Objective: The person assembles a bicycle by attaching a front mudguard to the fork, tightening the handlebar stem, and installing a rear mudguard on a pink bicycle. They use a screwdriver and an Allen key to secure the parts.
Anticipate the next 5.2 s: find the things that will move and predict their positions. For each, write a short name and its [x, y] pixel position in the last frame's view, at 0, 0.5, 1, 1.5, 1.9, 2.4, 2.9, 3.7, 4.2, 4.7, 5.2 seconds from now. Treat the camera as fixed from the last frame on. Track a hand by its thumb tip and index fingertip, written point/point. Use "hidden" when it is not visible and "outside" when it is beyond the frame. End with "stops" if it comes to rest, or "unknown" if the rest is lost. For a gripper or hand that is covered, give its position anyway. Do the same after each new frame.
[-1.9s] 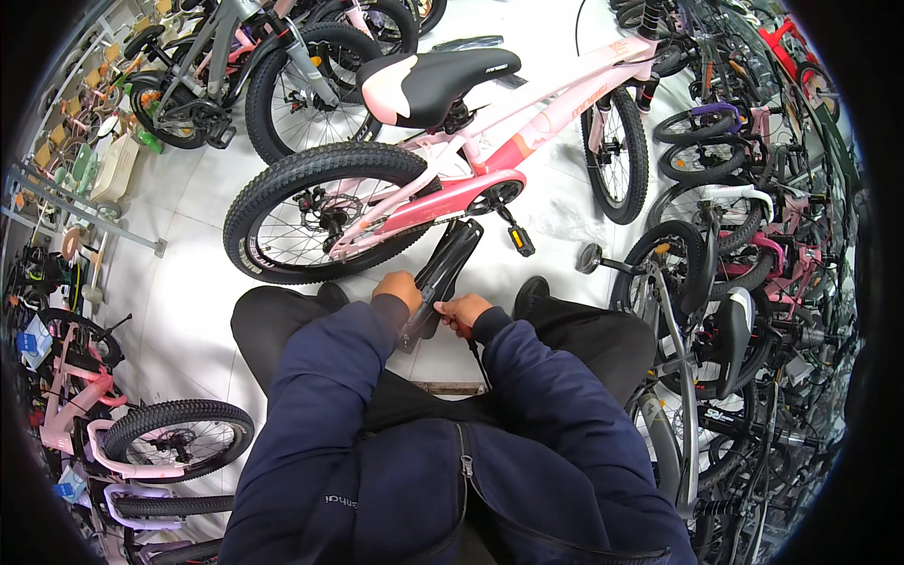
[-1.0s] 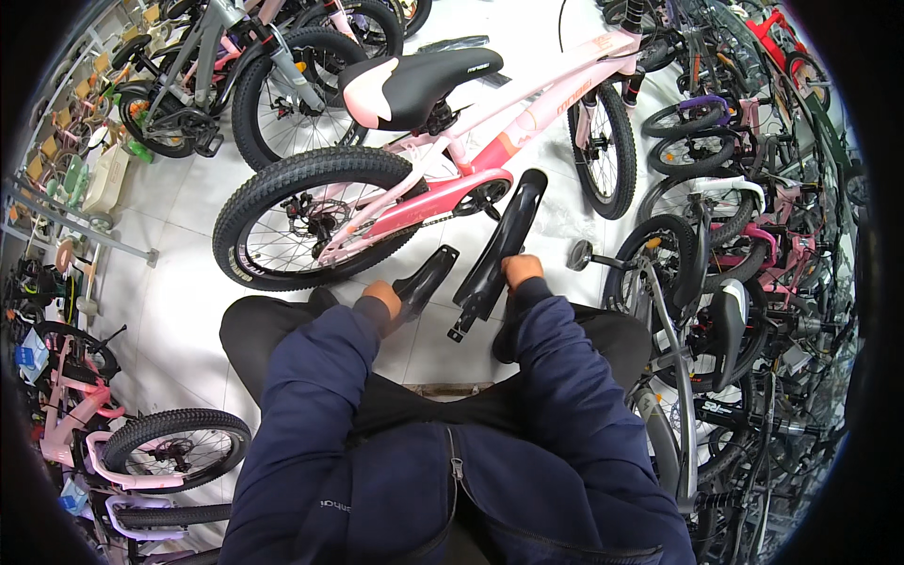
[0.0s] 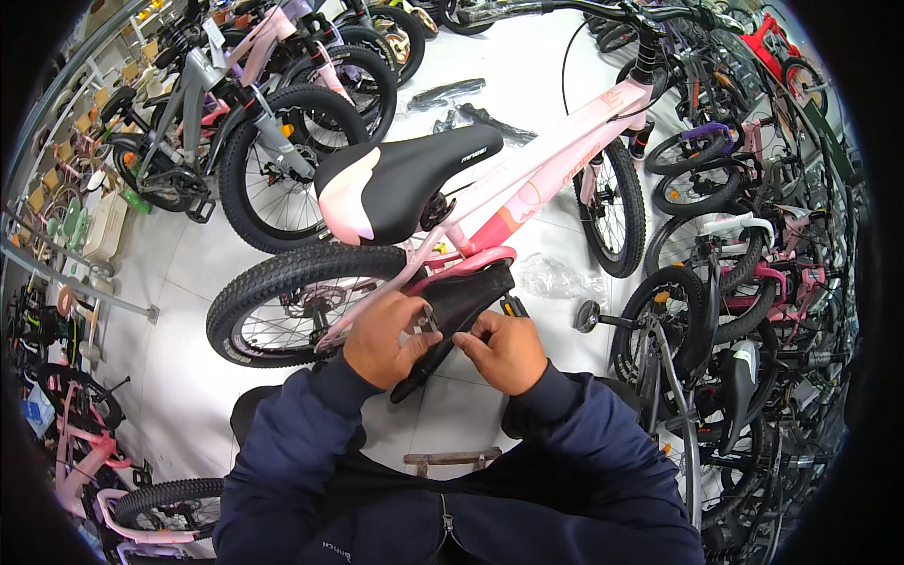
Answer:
long black rear mudguard: [463, 297] [450, 328] [447, 339] [441, 341] [441, 341] [442, 330] [448, 340] [464, 323] [473, 323] [454, 346] [456, 328]
left hand: [436, 341]/[427, 310] [452, 352]/[443, 325] [459, 359]/[449, 325] [457, 353]/[438, 339] [446, 350]/[432, 343] [449, 339]/[435, 338] [441, 350]/[434, 343] [455, 377]/[441, 359] [455, 381]/[444, 361] [461, 366]/[443, 357] [462, 376]/[459, 364]
right hand: [460, 336]/[473, 342] [456, 346]/[451, 334] [461, 350]/[458, 350] [461, 349]/[457, 348] [468, 349]/[465, 350] [456, 354]/[446, 332] [461, 346]/[452, 343] [457, 341]/[452, 353] [459, 349]/[457, 363] [467, 338]/[461, 338] [467, 333]/[458, 341]

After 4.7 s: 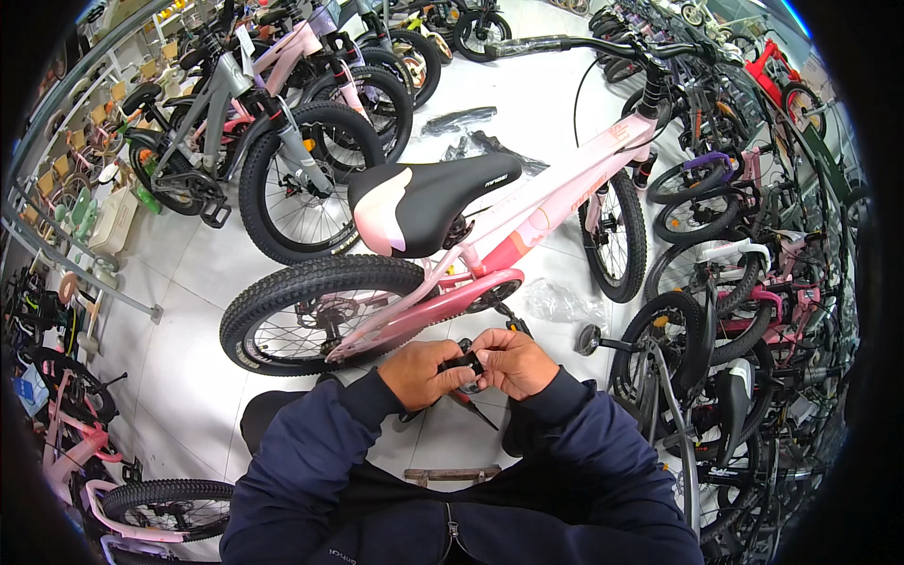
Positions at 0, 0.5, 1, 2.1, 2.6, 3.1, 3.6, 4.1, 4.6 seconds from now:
long black rear mudguard: [466, 359] [469, 342] [469, 341] [470, 340] [469, 338] [469, 339] [469, 338] [464, 353] [467, 363]
left hand: [474, 377]/[456, 370] [474, 386]/[471, 376] stops
right hand: [479, 352]/[473, 352] [479, 347]/[470, 354] [482, 352]/[467, 351] [480, 349]/[469, 353] [477, 353]/[467, 354] [476, 355]/[466, 355] [479, 352]/[467, 353] [477, 372]/[468, 361] [477, 379]/[472, 371]

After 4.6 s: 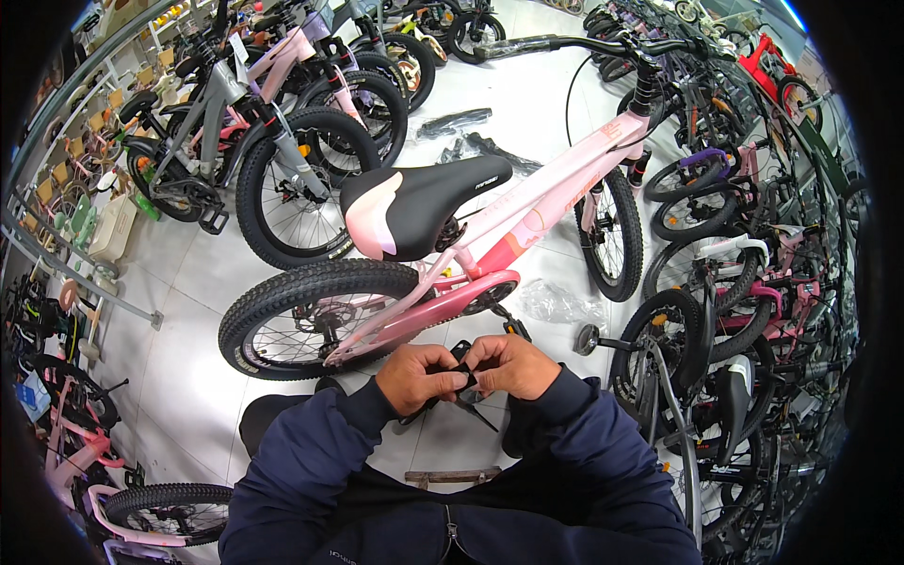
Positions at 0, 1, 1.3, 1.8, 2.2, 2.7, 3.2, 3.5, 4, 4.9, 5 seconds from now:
long black rear mudguard: [462, 364] [462, 372] [466, 375] [467, 372] [470, 391] [470, 380] [475, 400] [471, 396] [461, 399] [470, 341] [466, 337]
left hand: [463, 379]/[460, 380] [460, 370]/[459, 372] [468, 374]/[458, 356] [459, 383]/[469, 353] [457, 371]/[458, 349] [431, 343]/[432, 315] [454, 361]/[452, 334] [453, 357]/[451, 337] [443, 352]/[439, 348] [376, 291]/[380, 280] [370, 288]/[379, 280]
right hand: [472, 381]/[467, 373] [470, 388]/[465, 376] [469, 373]/[466, 367] [472, 371]/[468, 363] [464, 366]/[464, 359] [483, 347]/[477, 339] [455, 362]/[458, 366] [456, 359]/[455, 363] [444, 371]/[444, 372] [541, 293]/[537, 309] [572, 277]/[565, 291]

